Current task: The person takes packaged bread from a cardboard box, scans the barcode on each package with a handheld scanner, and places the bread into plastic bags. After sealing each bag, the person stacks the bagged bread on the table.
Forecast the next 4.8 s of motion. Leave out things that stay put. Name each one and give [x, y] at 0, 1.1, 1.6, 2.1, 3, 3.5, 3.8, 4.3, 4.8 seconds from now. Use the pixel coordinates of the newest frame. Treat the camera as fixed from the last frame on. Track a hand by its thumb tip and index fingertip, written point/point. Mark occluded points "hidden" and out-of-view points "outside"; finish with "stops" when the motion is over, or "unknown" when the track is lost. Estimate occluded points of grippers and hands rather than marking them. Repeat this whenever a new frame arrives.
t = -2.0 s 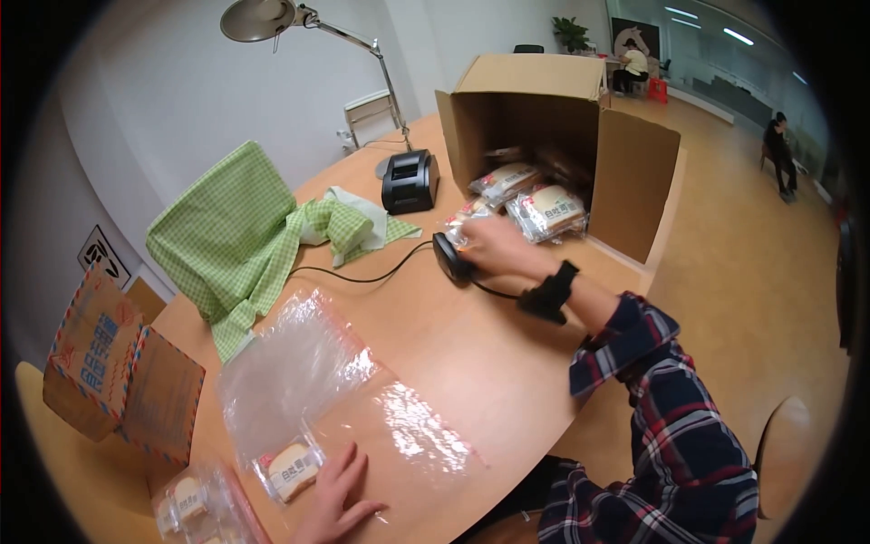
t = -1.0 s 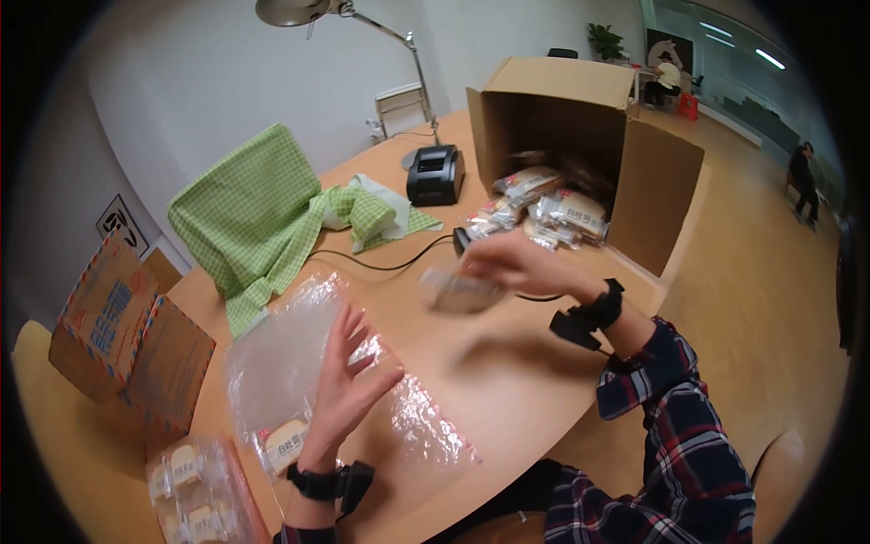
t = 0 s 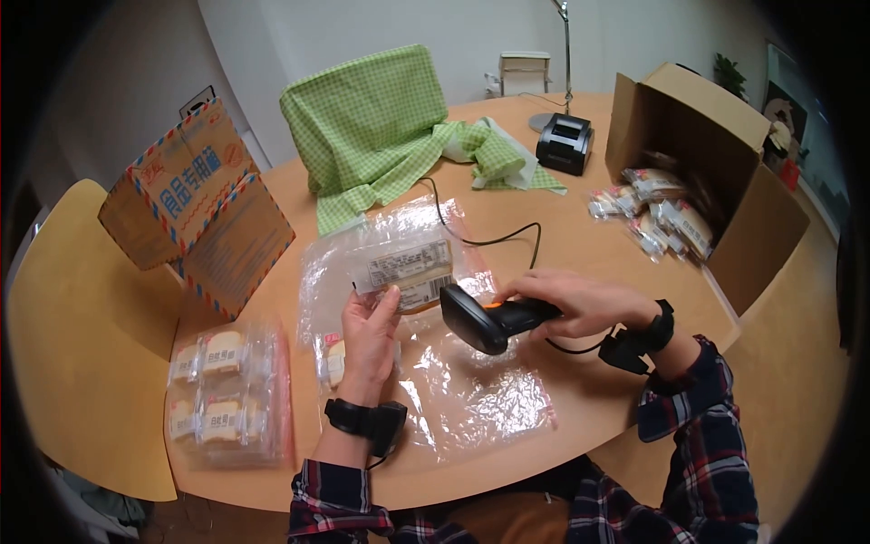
black handheld barcode scanner: [495, 318] [610, 230] stops
clear plastic bag: [442, 390] [438, 382] [434, 386] [411, 389] [410, 394] [422, 404] [436, 388] stops
packaged bread slice with green sticker: [409, 276] [557, 330] [574, 336] [501, 364] [376, 386] [365, 421] stops
packaged bread slice: [655, 184] [655, 184] [655, 184] [655, 184] [655, 184] [655, 184] [655, 184] [649, 182] [536, 269]
left hand: [393, 292]/[387, 275] [484, 405]/[471, 382] [478, 404]/[465, 401] [469, 386]/[463, 384] [466, 393]/[457, 390] [462, 392]/[454, 389] [479, 404]/[470, 360] [494, 425]/[490, 362] [522, 264]/[501, 233]
right hand: [538, 342]/[502, 304] [574, 305]/[563, 300] [595, 295]/[588, 300] [526, 330]/[520, 328] [436, 391]/[423, 392] [439, 439]/[461, 451] [543, 266]/[535, 281] [659, 190]/[656, 185] [570, 224]/[566, 216]

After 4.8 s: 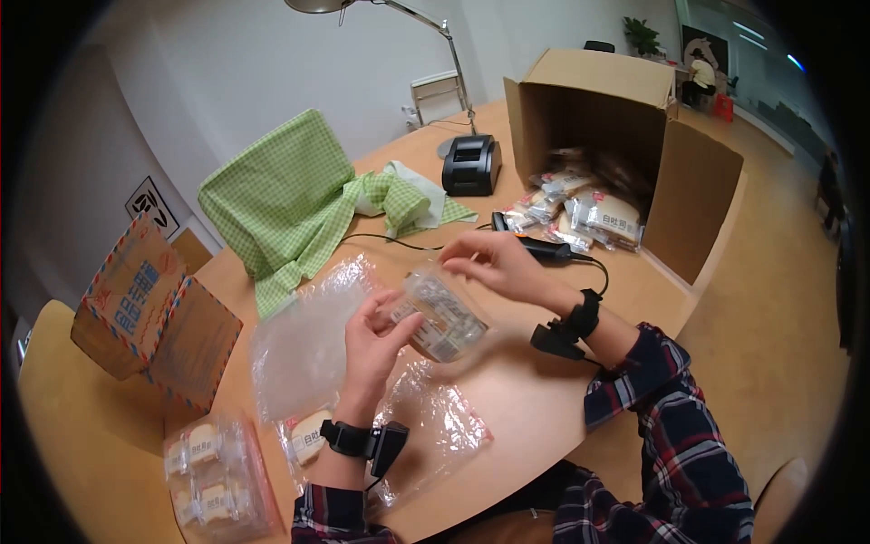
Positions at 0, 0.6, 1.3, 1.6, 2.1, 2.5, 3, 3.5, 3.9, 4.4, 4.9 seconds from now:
black handheld barcode scanner: [530, 245] [461, 287] [500, 257] [515, 251] [515, 251] [515, 251] [515, 251] [515, 251] [515, 251] [506, 250] [477, 261]
packaged bread slice: [438, 317] [362, 307] [376, 318] [392, 367] [478, 325] [387, 382] [379, 382] stops
packaged bread slice: [610, 218] [610, 218] [610, 218] [610, 218] [610, 218] [610, 218] [610, 218] [610, 212] [580, 205] [374, 349] [314, 351]
left hand: [418, 319]/[398, 290] [351, 324]/[338, 311] [354, 340]/[348, 331] [369, 394]/[374, 396] [403, 434]/[395, 434] [396, 435]/[392, 430] [419, 463]/[409, 414] [434, 482]/[417, 418] [391, 415]/[376, 363] [350, 352]/[357, 349] [293, 369]/[304, 362]
right hand: [454, 267]/[451, 259] [488, 314]/[465, 277] [513, 274]/[507, 243] [463, 284]/[462, 267] [474, 285]/[481, 299] [413, 381]/[407, 379] [412, 382]/[425, 379] [605, 224]/[600, 197] [592, 209]/[594, 207] [499, 276]/[499, 239] [494, 284]/[478, 249]

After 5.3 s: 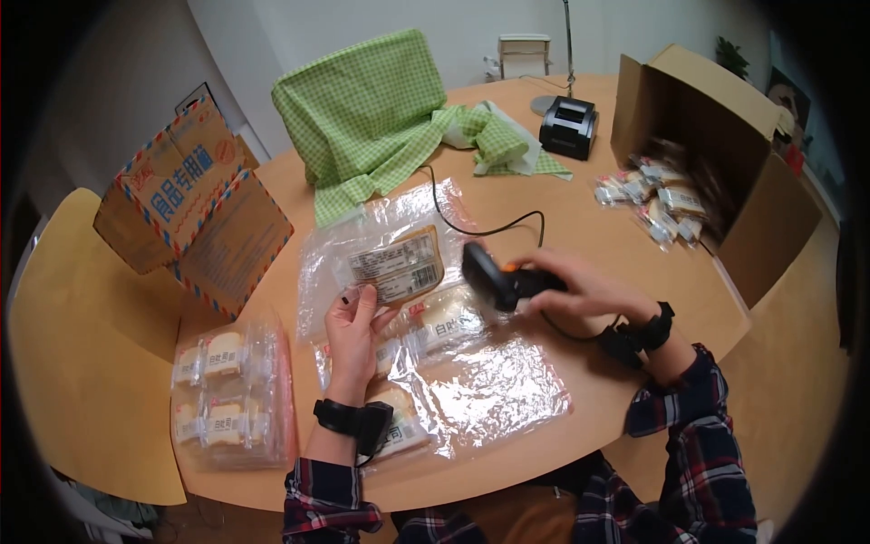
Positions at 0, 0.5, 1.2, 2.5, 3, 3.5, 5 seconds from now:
black handheld barcode scanner: [506, 283] [606, 226] stops
clear plastic bag: [446, 377] [446, 377] [451, 370] [423, 388] [212, 353] [224, 386] [231, 386]
packaged bread slice: [382, 356] [382, 356] [382, 356] [341, 383] [150, 340] [175, 375] hidden
packaged bread slice with green sticker: [394, 423] [394, 423] [394, 423] [362, 443] [166, 423] [183, 424] hidden
packaged bread slice: [449, 321] [449, 321] [449, 321] [468, 321] [245, 262] [232, 344] [232, 349]
packaged bread slice: [397, 268] [471, 354] [603, 327] [484, 406] [242, 398] [240, 412] hidden
left hand: [368, 288]/[379, 283] [430, 346]/[440, 345] [472, 393]/[465, 390] [331, 382]/[332, 395] [149, 343]/[153, 350] [175, 393]/[177, 398] [461, 416]/[451, 406]
right hand: [535, 308]/[515, 267] [561, 246]/[568, 209] [598, 286]/[595, 296] [514, 341]/[529, 335] [266, 294]/[279, 282] [256, 374]/[267, 365] [655, 186]/[657, 183]

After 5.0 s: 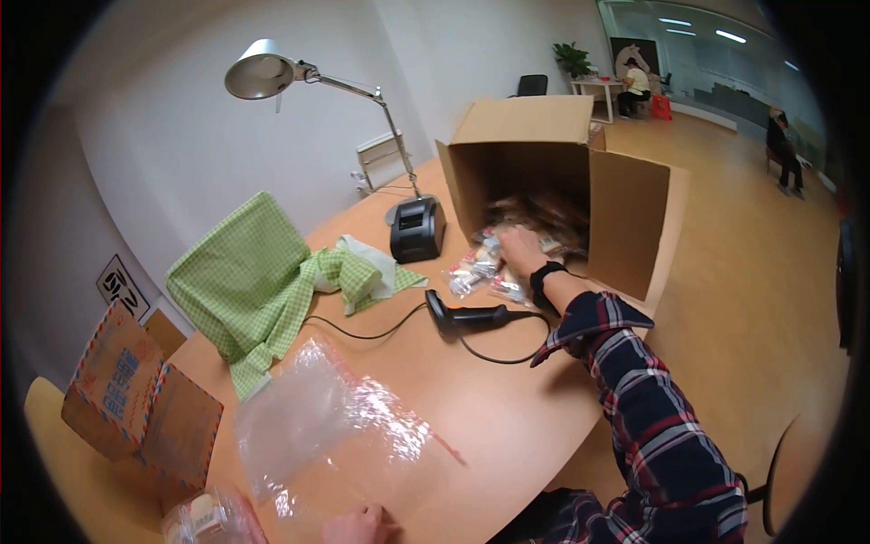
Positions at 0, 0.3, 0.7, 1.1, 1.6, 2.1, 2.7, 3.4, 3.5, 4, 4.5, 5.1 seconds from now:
black handheld barcode scanner: [459, 317] [459, 317] [453, 318] [421, 354] [395, 377] [446, 309] stops
clear plastic bag: [370, 465] [370, 477] [370, 477] [370, 477] [370, 477] [370, 477] [362, 484] [365, 513] [360, 514] [365, 496] stops
packaged bread slice: [506, 242] [455, 246] [374, 395] [326, 397] [312, 393] [394, 416] [427, 416] [324, 504] [317, 507] [296, 500] stops
packaged bread slice: hidden hidden hidden hidden hidden hidden hidden [477, 267] [477, 267] [477, 267] [486, 262] [402, 380]
left hand: [389, 522]/[379, 517] [370, 484]/[348, 444] [358, 395]/[357, 383] [320, 417]/[315, 406] [307, 419]/[301, 409] [382, 437]/[385, 434] [372, 472]/[369, 470] outside/[396, 518] outside/[391, 518] outside/[388, 521] outside/[382, 517] [383, 407]/[345, 368]
right hand: [503, 249]/[504, 245] [471, 236]/[468, 232] [454, 324]/[452, 294] [464, 359]/[431, 338] [439, 382]/[402, 363] [409, 375]/[411, 365] [434, 383]/[436, 382] [362, 492]/[376, 498] [352, 492]/[365, 499] [367, 475]/[369, 476] [491, 274]/[490, 278] [414, 330]/[412, 332]

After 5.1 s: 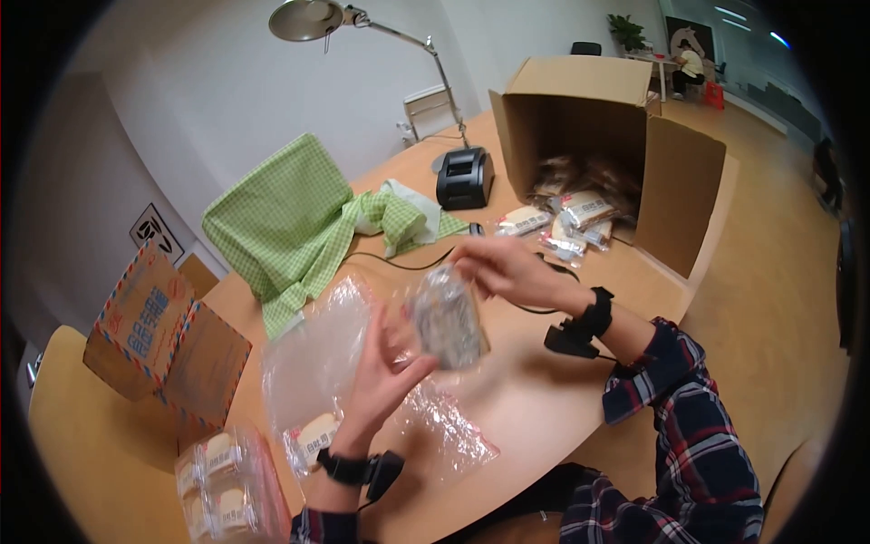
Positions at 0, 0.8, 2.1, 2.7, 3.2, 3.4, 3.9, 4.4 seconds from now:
black handheld barcode scanner: [477, 233] [432, 355] [506, 262] [506, 262] [506, 262] [506, 262] [506, 262] [497, 260]
clear plastic bag: [391, 446] [391, 446] [385, 441] [360, 458] [390, 435] [382, 442] stops
packaged bread slice: [446, 320] [340, 344] [475, 347] [341, 497] [321, 500] stops
packaged bread slice: [586, 208] [586, 208] [586, 208] [586, 208] [586, 208] [586, 208] [502, 231] [377, 356]
left hand: [422, 347]/[386, 304] [339, 358]/[329, 340] [418, 436]/[410, 439] [400, 432]/[395, 432] [387, 431]/[377, 407] [419, 463]/[392, 417] [401, 420]/[358, 359] [350, 352]/[359, 344]
right hand: [462, 268]/[460, 271] [481, 361]/[436, 335] [469, 304]/[483, 314] [390, 469]/[397, 477] [423, 390]/[423, 395] [548, 229]/[545, 221] [521, 215]/[519, 209] [505, 281]/[506, 249]

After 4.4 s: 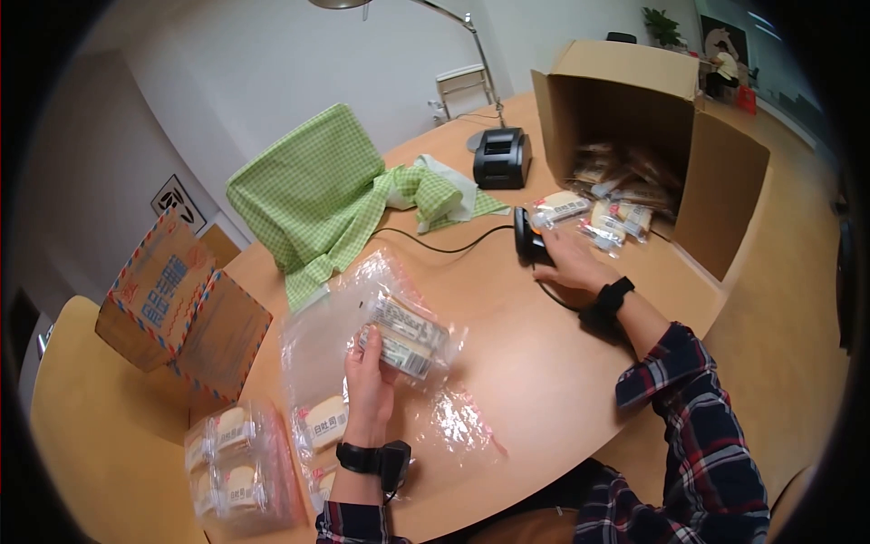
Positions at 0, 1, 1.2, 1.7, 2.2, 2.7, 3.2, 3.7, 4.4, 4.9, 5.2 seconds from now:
black handheld barcode scanner: [534, 243] [541, 240] [553, 238] [553, 238] [553, 238] [553, 238] [553, 238] [553, 238] [553, 238] [553, 238] [545, 241]
clear plastic bag: [401, 428] [401, 428] [401, 428] [392, 437] [380, 439] [381, 442] [387, 438] [395, 438] [405, 428] stops
packaged bread slice: [406, 336] [421, 329] [451, 342] [503, 330] [440, 373] [467, 356] [431, 387] [392, 390] stops
packaged bread slice: [560, 207] [560, 207] [560, 207] [560, 207] [560, 207] [560, 207] [560, 207] [560, 207] [563, 201] [488, 307] [416, 329]
left hand: [379, 330]/[387, 322] [404, 357]/[399, 354] [429, 372]/[439, 375] [440, 424]/[430, 416] [417, 415]/[414, 411] [400, 409]/[396, 405] [412, 413]/[410, 407] [453, 446]/[451, 418] [459, 449]/[460, 415] [450, 331]/[421, 288] [396, 335]/[401, 328]
right hand: [541, 267]/[544, 234] [547, 264]/[545, 236] [523, 247]/[527, 227] [500, 290]/[504, 301] [449, 359]/[442, 355] [470, 325]/[465, 332] [443, 378]/[438, 375] [427, 361]/[433, 363] [556, 216]/[564, 214] [494, 270]/[503, 279] [546, 265]/[556, 240]

